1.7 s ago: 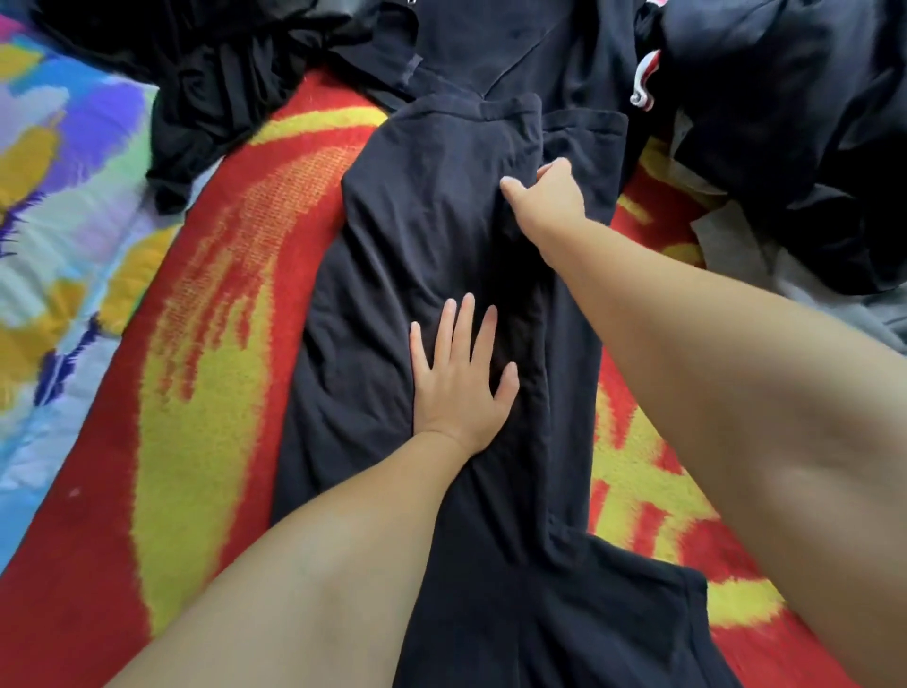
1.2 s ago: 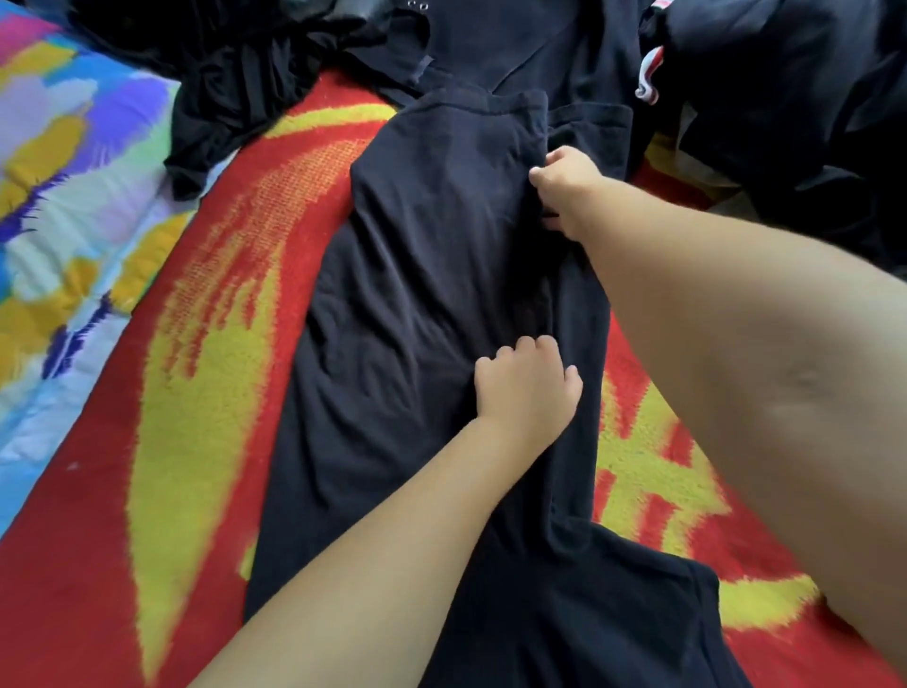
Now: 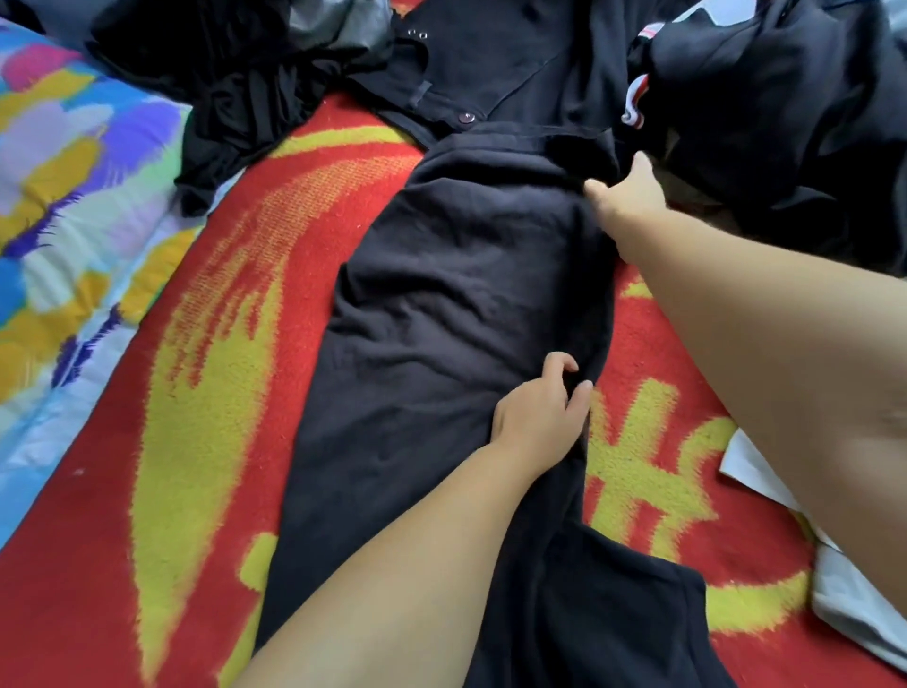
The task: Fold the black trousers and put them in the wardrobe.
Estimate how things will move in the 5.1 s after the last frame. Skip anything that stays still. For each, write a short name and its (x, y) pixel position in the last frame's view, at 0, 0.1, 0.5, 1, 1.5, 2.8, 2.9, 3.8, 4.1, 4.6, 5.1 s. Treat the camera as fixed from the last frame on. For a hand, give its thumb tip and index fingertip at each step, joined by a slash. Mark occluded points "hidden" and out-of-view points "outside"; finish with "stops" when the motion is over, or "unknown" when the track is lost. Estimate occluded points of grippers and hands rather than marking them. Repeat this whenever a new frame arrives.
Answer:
plain black garment: (453, 411) (451, 412) (442, 449) (446, 498) (435, 455) (471, 537) (470, 538) (490, 686) (495, 645) (468, 645) (463, 653)
left hand: (584, 378)/(572, 364) (571, 370)/(563, 358) (573, 643)/(537, 542) outside/(528, 679) outside/(314, 661) (344, 685)/(331, 609) outside (320, 435)/(353, 419) (418, 411)/(424, 394) (413, 350)/(409, 360) (447, 400)/(448, 395)
right hand: (591, 184)/(628, 161) (559, 232)/(612, 194) (643, 576)/(674, 543) (566, 686)/(536, 657) outside outside/(620, 615) outside (473, 489)/(451, 470) (465, 372)/(463, 340) (462, 355)/(480, 362) (455, 374)/(423, 373)

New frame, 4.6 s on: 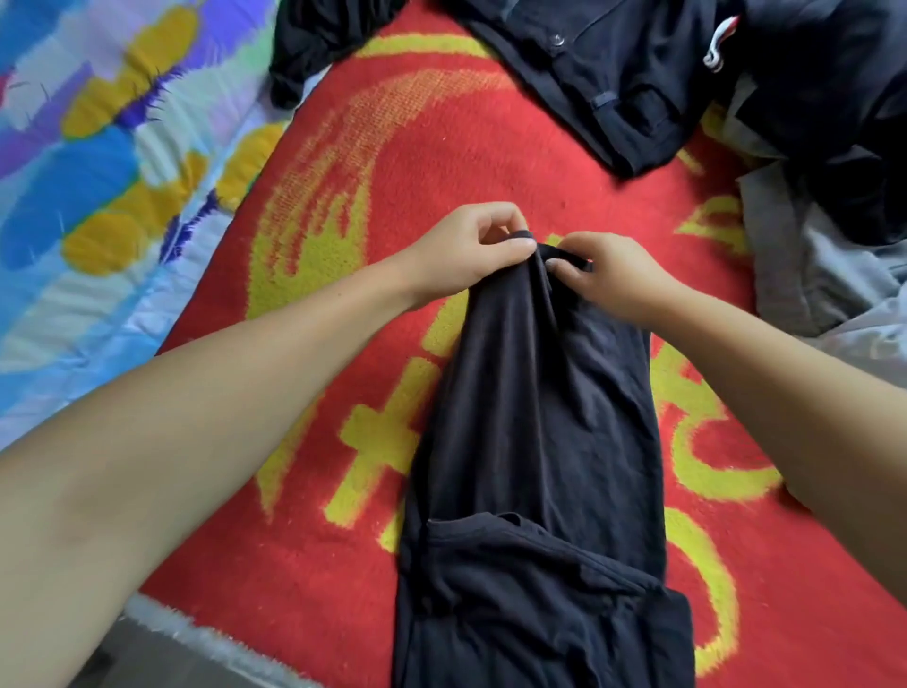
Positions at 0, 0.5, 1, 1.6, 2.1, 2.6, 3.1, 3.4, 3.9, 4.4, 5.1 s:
plain black garment: (541, 482) (540, 486) (542, 486) (540, 492) (543, 480) (537, 473) (535, 474) (545, 483) (535, 467) (546, 469) (535, 429)
left hand: (525, 248)/(523, 256) (541, 297)/(541, 292) (560, 313)/(514, 312) (452, 291)/(481, 305) (492, 259)/(502, 268) (473, 233)/(472, 224) (478, 366)/(496, 315) (496, 513)/(520, 445) outside/(480, 630) (410, 443)/(437, 443) (433, 535)/(498, 480)
right hand: (546, 263)/(557, 272) (552, 274)/(529, 270) (633, 348)/(648, 342) (594, 324)/(573, 312) (673, 289)/(667, 290) (666, 270)/(668, 294) (599, 347)/(604, 301) (612, 475)/(598, 406) outside/(552, 650) (657, 458)/(635, 411) (625, 550)/(575, 492)

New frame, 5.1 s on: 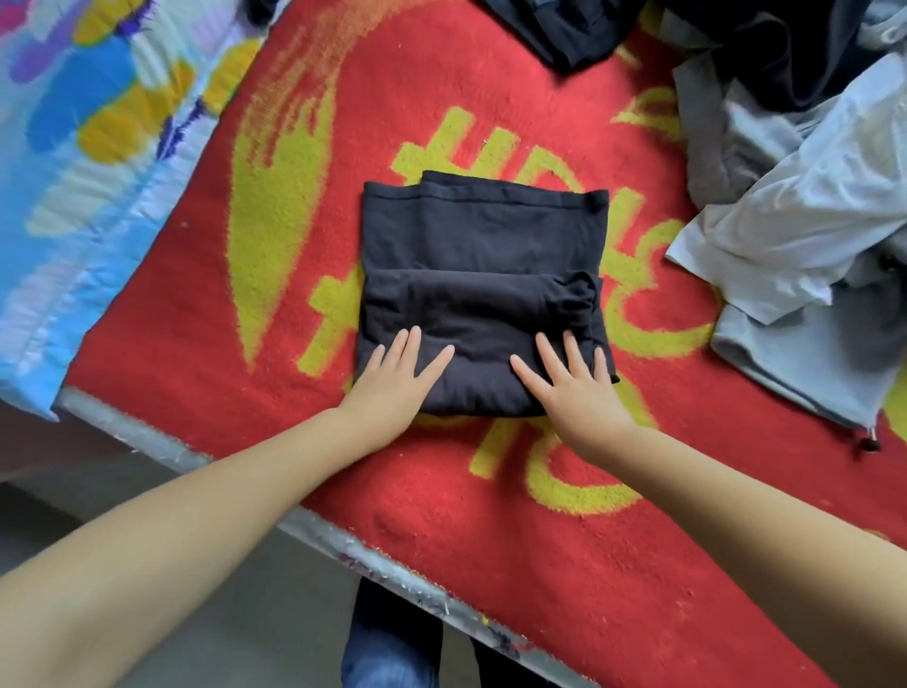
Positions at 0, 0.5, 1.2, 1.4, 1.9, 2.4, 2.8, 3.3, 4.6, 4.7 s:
plain black garment: (482, 301) (483, 244) (469, 216) (470, 201) (474, 201) hidden hidden hidden outside outside
left hand: (389, 386)/(444, 338) (393, 229)/(398, 227) (374, 273)/(349, 232) (432, 317)/(423, 246) (406, 279)/(454, 229) (83, 455)/(145, 289) outside unknown
right hand: (559, 399)/(513, 347) (582, 227)/(559, 218) (575, 254)/(582, 222) (552, 302)/(536, 225) (559, 280)/(514, 220) (452, 344)/(274, 238) outside unknown

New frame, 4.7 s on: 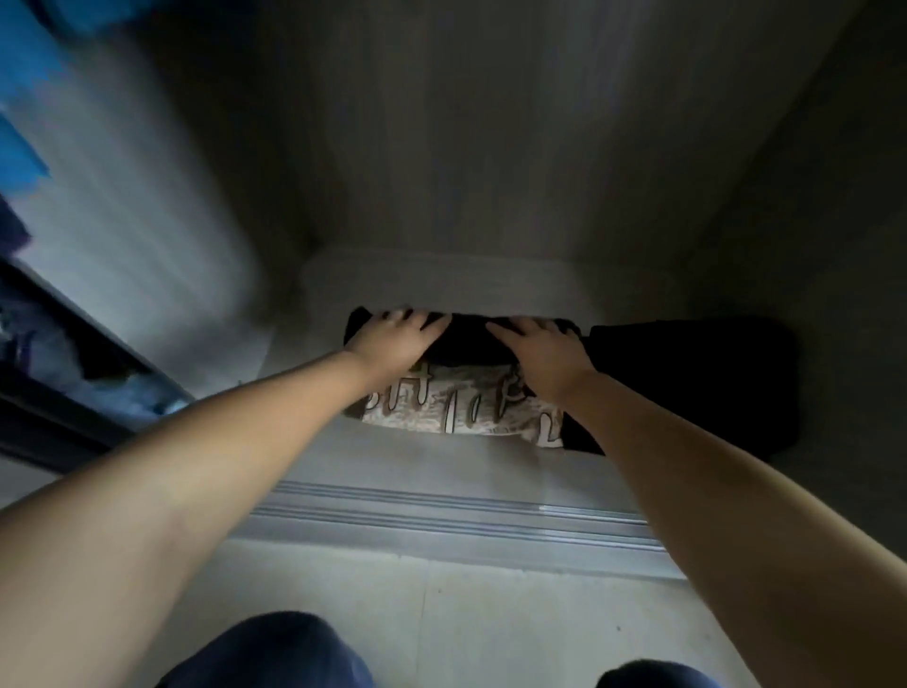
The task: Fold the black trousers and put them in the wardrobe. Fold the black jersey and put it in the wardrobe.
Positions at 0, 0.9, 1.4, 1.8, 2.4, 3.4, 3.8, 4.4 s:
plain black garment: (465, 340) (478, 257) (478, 257) (478, 257) hidden hidden hidden hidden
left hand: (398, 344)/(446, 306) (491, 405)/(508, 353) unknown
right hand: (530, 369)/(490, 317) (551, 387)/(546, 371) outside unknown

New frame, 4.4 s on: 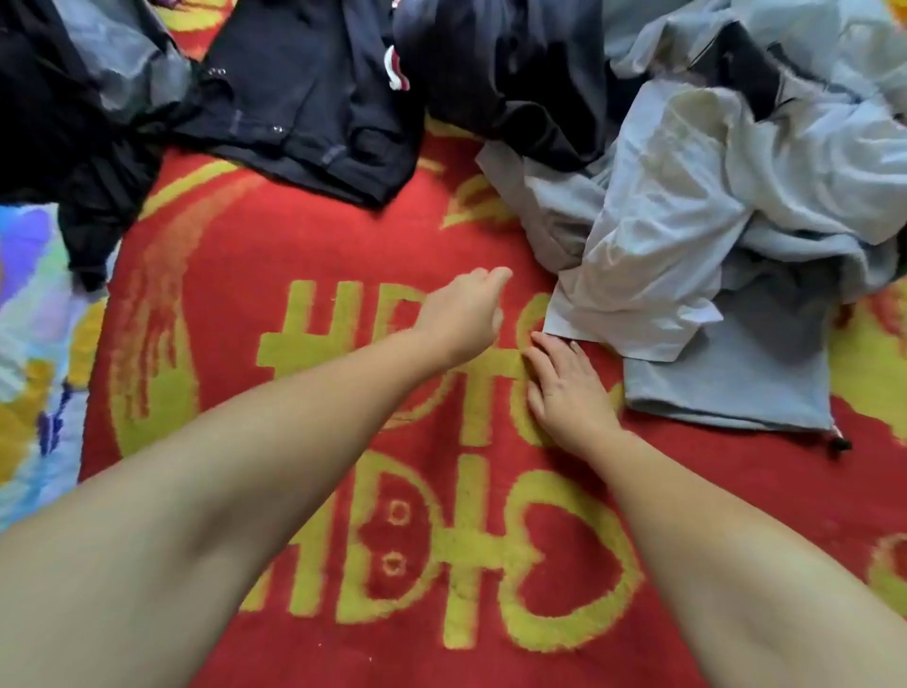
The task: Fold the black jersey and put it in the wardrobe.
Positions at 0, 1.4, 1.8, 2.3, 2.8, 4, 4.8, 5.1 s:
black jersey with white sleeves: (503, 71) (496, 520) (765, 346) hidden hidden hidden hidden hidden
left hand: (490, 303)/(504, 269) (305, 496)/(333, 430) unknown
right hand: (530, 384)/(526, 351) (621, 411)/(565, 413) unknown

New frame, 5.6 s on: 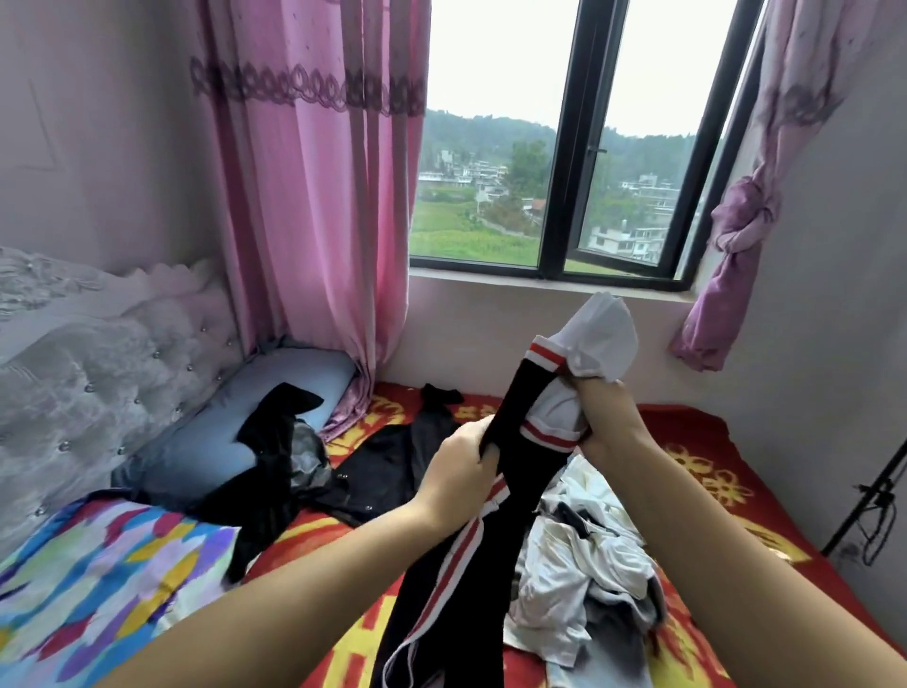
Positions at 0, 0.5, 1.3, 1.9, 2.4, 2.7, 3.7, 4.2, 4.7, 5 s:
black jersey with white sleeves: (489, 525) (474, 576) (497, 557) (482, 540) (459, 552) (458, 560) (362, 541) (350, 396) (360, 587) (374, 682)
left hand: (492, 443)/(511, 406) (526, 424)/(530, 434) (385, 415)/(395, 433) (378, 408)/(387, 401) (484, 368)/(486, 377) (461, 401)/(475, 336) (310, 387)/(313, 392) (278, 284)/(282, 287) outside outside
right hand: (556, 359)/(553, 373) (501, 471)/(491, 417) (591, 387)/(590, 393) (611, 389)/(597, 399) (478, 387)/(460, 385) (509, 417)/(466, 377) (515, 511)/(543, 512) (492, 344)/(492, 353) (503, 627)/(483, 630) outside

